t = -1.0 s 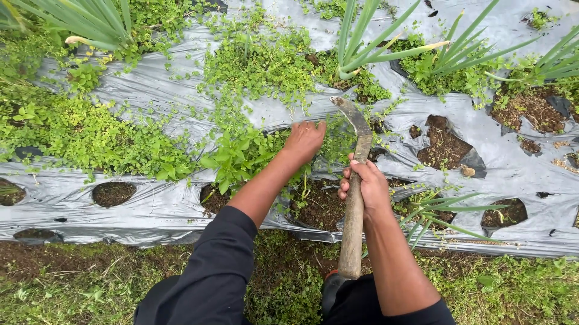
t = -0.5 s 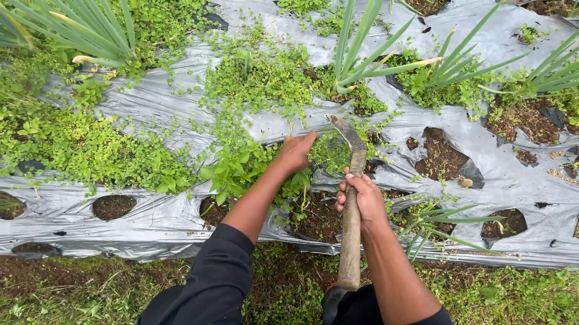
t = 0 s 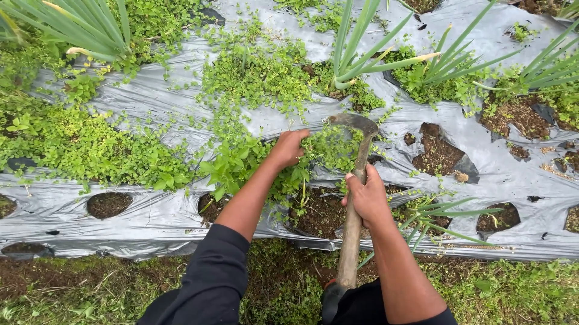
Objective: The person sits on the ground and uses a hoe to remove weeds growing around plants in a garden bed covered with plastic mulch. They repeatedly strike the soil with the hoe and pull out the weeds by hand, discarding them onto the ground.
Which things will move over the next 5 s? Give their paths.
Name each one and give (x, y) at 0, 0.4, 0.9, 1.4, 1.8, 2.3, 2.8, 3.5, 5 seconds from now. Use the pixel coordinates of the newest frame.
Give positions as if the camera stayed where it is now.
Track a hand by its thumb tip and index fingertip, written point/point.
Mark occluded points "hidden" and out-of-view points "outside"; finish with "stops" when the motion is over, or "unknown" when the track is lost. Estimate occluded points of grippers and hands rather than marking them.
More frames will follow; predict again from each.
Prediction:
curved hand hoe with wooden handle: (358, 179) (352, 187) (348, 197) (356, 205) (354, 206) (361, 218) (363, 198) (334, 192) (323, 185)
clump of small-leaved weeds: (321, 149) (317, 149) (313, 152) (315, 154) (313, 158) (289, 147) (267, 135) (277, 155) (275, 154)
left hand: (301, 153)/(311, 139) (296, 155)/(308, 142) (296, 159)/(306, 142) (294, 163)/(311, 145) (299, 158)/(307, 153) (288, 146)/(289, 137) (273, 131)/(278, 130) (275, 159)/(275, 154) (274, 157)/(269, 165)
right hand: (350, 175)/(353, 168) (345, 183)/(347, 175) (340, 194)/(347, 177) (349, 202)/(355, 183) (347, 202)/(352, 182) (355, 217)/(360, 193) (351, 197)/(357, 183) (323, 185)/(330, 174) (313, 183)/(321, 167)

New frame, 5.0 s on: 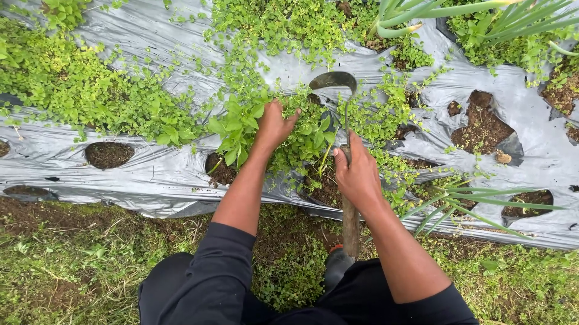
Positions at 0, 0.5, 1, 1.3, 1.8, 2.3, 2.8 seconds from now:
curved hand hoe with wooden handle: (348, 155) (344, 156) (354, 157) (353, 159) (352, 159) (325, 163) (298, 173)
clump of small-leaved weeds: (294, 113) (294, 113) (292, 114) (292, 114) (294, 113) (292, 119) (288, 138)
left hand: (291, 115)/(285, 124) (292, 114)/(284, 121) (288, 110)/(280, 117) (288, 109)/(281, 115) (292, 115)/(286, 122) (289, 124)/(289, 121) (283, 162)/(292, 146)
right hand: (337, 152)/(348, 133) (333, 156)/(341, 134) (340, 158)/(348, 137) (341, 159)/(350, 140) (345, 153)/(351, 138) (316, 164)/(319, 158) (286, 176)/(290, 172)

